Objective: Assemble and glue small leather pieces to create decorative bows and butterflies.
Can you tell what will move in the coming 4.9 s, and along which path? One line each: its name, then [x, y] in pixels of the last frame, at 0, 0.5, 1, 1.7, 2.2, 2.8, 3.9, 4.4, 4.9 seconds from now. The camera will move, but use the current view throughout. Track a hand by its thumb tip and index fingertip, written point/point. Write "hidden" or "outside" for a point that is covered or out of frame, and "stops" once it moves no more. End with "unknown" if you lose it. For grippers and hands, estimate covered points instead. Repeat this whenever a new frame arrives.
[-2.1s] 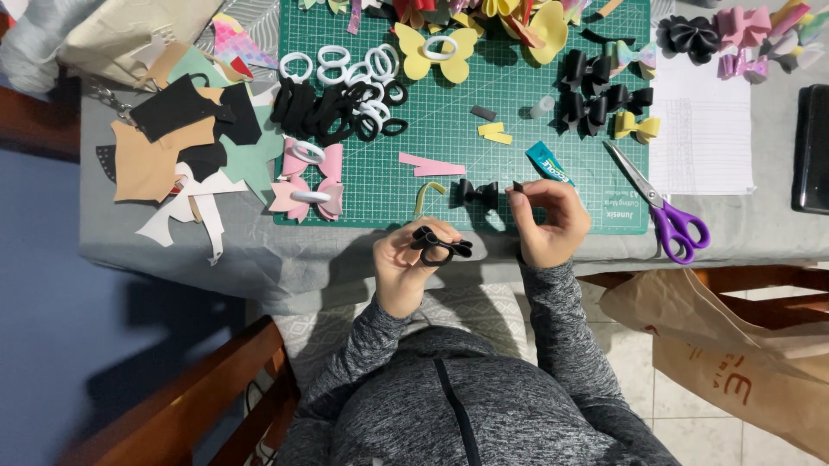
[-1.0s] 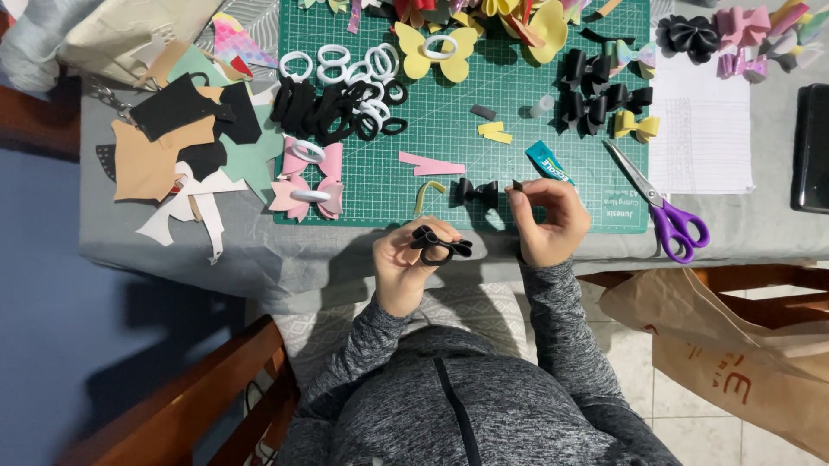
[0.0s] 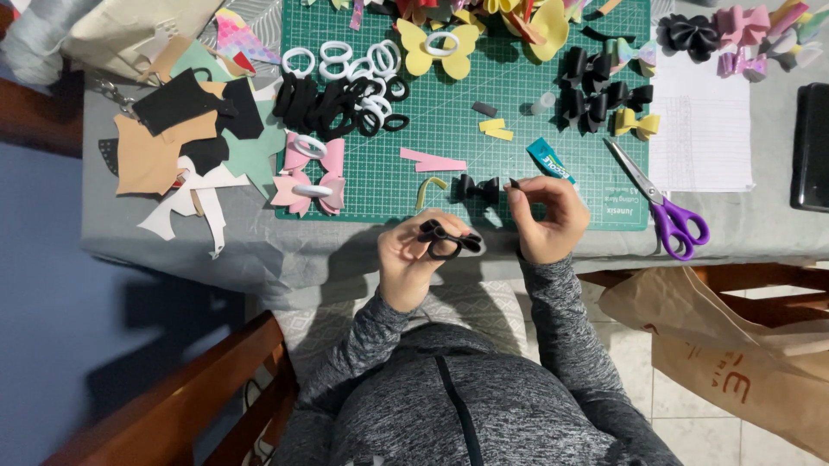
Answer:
black leather bow with hair tie: [448, 239] [458, 228] [465, 239] [470, 244] [465, 241] [474, 236] [488, 208] [558, 170] [635, 129]
narrow black leather strip: [514, 184] [506, 213] [497, 219] [498, 224] hidden hidden [511, 179] [499, 193] [488, 207]
left hand: [457, 245]/[457, 236] [466, 238]/[466, 224] [476, 250]/[474, 231] [478, 259]/[474, 234] [478, 251]/[474, 234] [474, 241]/[473, 202] [471, 219]/[477, 186] [420, 244]/[424, 216] [434, 239]/[441, 217]
right hand: [516, 189]/[530, 182] [504, 231]/[507, 215] [488, 242]/[502, 220] [491, 243]/[504, 229] [486, 250]/[500, 224] [493, 253]/[489, 219] [508, 214]/[516, 181] unknown

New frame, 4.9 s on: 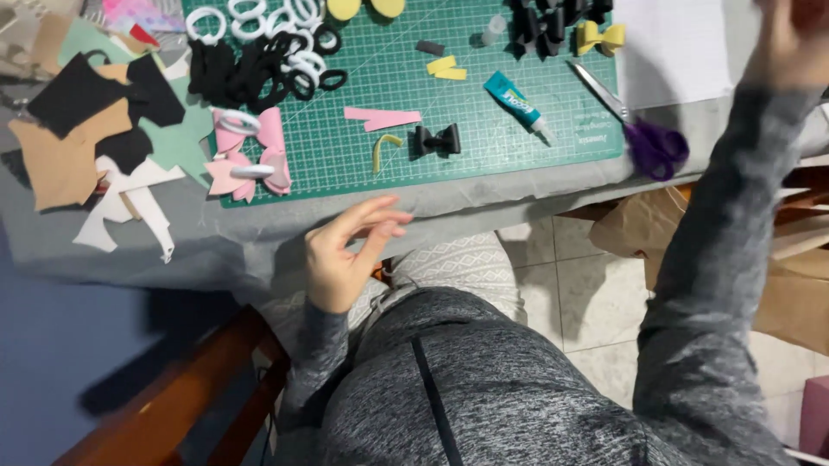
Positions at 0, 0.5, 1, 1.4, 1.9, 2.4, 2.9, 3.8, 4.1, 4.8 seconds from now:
black leather bow with hair tie: [597, 65] outside outside outside hidden hidden hidden hidden hidden hidden
narrow black leather strip: [445, 177] [435, 193] [432, 200] [434, 211] [433, 220] stops
teal glue tube: [517, 105] [517, 105] [509, 107] [550, 101] [539, 174] [533, 198] [527, 201] [525, 207] [527, 207] [531, 199]
left hand: [390, 221]/[394, 196] [439, 207]/[451, 191] [430, 206]/[435, 194] [425, 207]/[426, 198] [423, 213]/[423, 207] [420, 213]/[417, 209] [420, 216]/[417, 212] stops
right hand: [750, 23]/[764, 0] [454, 211]/[448, 204] [514, 128]/[526, 103] [560, 98]/[562, 91] [558, 175]/[545, 165] [554, 203]/[551, 181] [547, 206]/[543, 186] [547, 210]/[547, 187] [549, 209]/[549, 187] [558, 204]/[555, 181]

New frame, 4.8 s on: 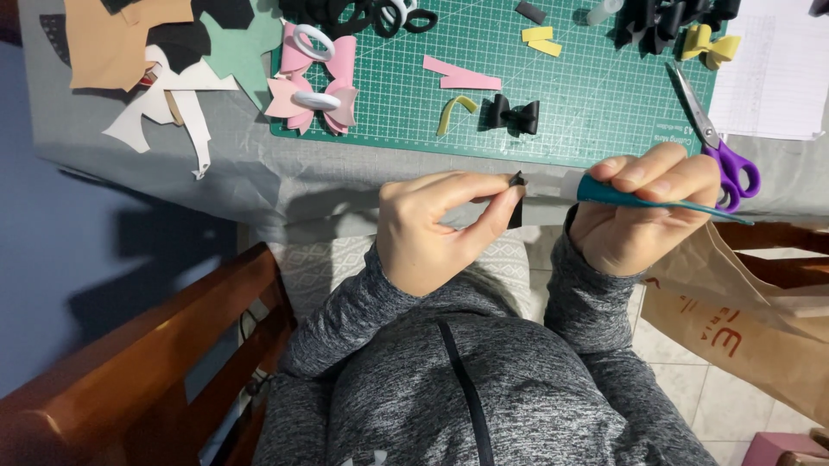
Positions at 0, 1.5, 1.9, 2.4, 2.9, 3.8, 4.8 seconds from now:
black leather bow with hair tie: [516, 114] [516, 114] [546, 121] [556, 152] [535, 136] [551, 137] [561, 134]
narrow black leather strip: [516, 199] hidden [578, 115] [598, 101] [606, 126] hidden [596, 154]
teal glue tube: [635, 198] [634, 103] stops
left hand: [511, 193]/[506, 184] [509, 146]/[516, 101] [517, 140]/[524, 110] [536, 185]/[539, 131] [520, 149]/[527, 130] [524, 164]/[538, 129] [540, 150]/[544, 126]
right hand: [656, 210]/[654, 184] [566, 182]/[571, 178] [561, 145]/[586, 110] [577, 132]/[605, 94] [609, 130]/[626, 124] [564, 149]/[587, 145] [563, 144]/[587, 144]

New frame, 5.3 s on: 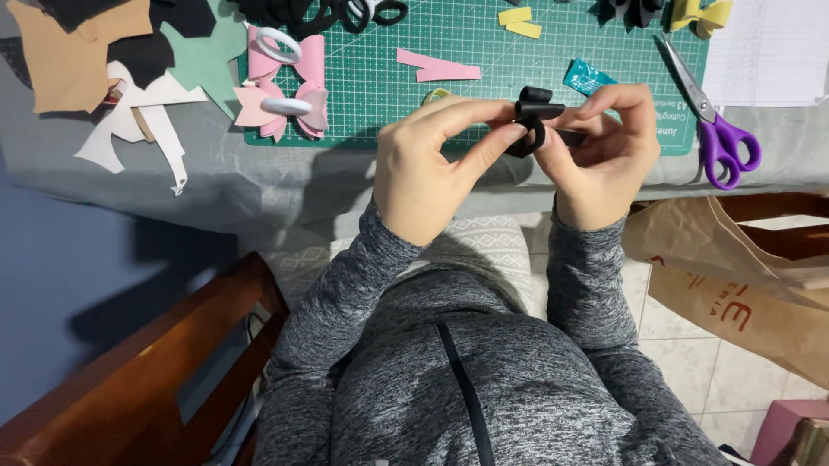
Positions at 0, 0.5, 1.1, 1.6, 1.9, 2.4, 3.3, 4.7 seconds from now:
black leather bow with hair tie: [532, 120] [533, 123] [529, 135] [530, 143] [527, 148] [538, 152] [556, 164] [540, 124]
narrow black leather strip: [569, 137] [569, 137] [571, 145] [570, 148] [564, 143] [517, 112] [516, 126] hidden
left hand: [513, 133]/[510, 106] [513, 132]/[510, 112] [514, 144]/[513, 126] [513, 149]/[515, 128] [510, 160]/[514, 137] [520, 161]/[519, 137] [524, 158]/[532, 141] [516, 135]/[509, 118]
right hand: [540, 127]/[587, 116] [540, 125]/[602, 131] [542, 138]/[606, 142] [544, 148]/[605, 141] [537, 154]/[580, 135] [543, 157]/[554, 143] [548, 154]/[560, 133] [533, 131]/[565, 101]

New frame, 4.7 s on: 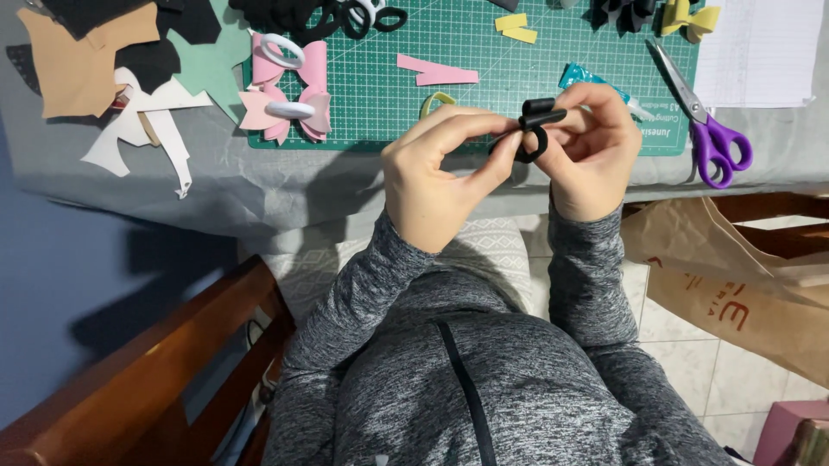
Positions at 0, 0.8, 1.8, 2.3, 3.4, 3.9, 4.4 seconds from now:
black leather bow with hair tie: [536, 126] [540, 122] [543, 113] [527, 126] [509, 163] [512, 156] [494, 165]
narrow black leather strip: hidden hidden hidden hidden [534, 171] [541, 158] [519, 163]
purple-handled scissors: [701, 118] [701, 118] [701, 118] [701, 118] [701, 118] [701, 129] [604, 207]
left hand: [512, 137]/[505, 120] [516, 146]/[516, 126] [520, 156]/[523, 124] [509, 138]/[506, 113] [500, 170]/[511, 158] [503, 165]/[510, 158] [485, 164]/[504, 143]
right hand: [530, 133]/[561, 104] [535, 134]/[590, 123] [539, 134]/[589, 129] [535, 138]/[587, 140] [723, 150]/[761, 130] [716, 182]/[742, 129] [661, 236]/[636, 201]

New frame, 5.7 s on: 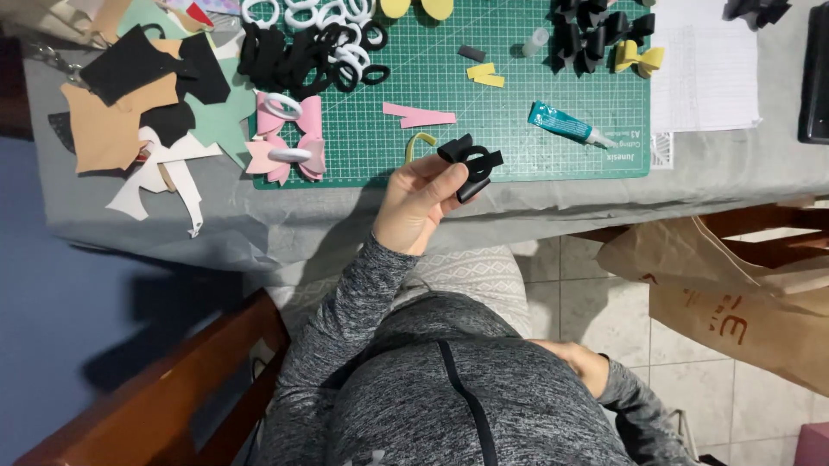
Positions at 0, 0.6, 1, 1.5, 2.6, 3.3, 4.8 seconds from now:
black leather bow with hair tie: [469, 167] [472, 163] [470, 160] [483, 166] [486, 155] [482, 147] [454, 220]
narrow black leather strip: [490, 160] [493, 155] [493, 152] [507, 162] [519, 155] hidden hidden
purple-handled scissors: hidden [555, 260] [517, 259] [517, 246] [510, 222] [510, 211] [672, 139]
left hand: [458, 174]/[468, 158] [460, 170]/[464, 168] [460, 168]/[465, 162] [473, 176]/[478, 170] [484, 172]/[487, 162] [483, 162]/[487, 157] [459, 228]/[446, 209]
right hand: [543, 389]/[515, 341] [519, 292]/[526, 274] [498, 314]/[510, 278] [495, 298]/[521, 263] [484, 273]/[503, 251] [487, 259]/[504, 246] [570, 139]/[577, 111]

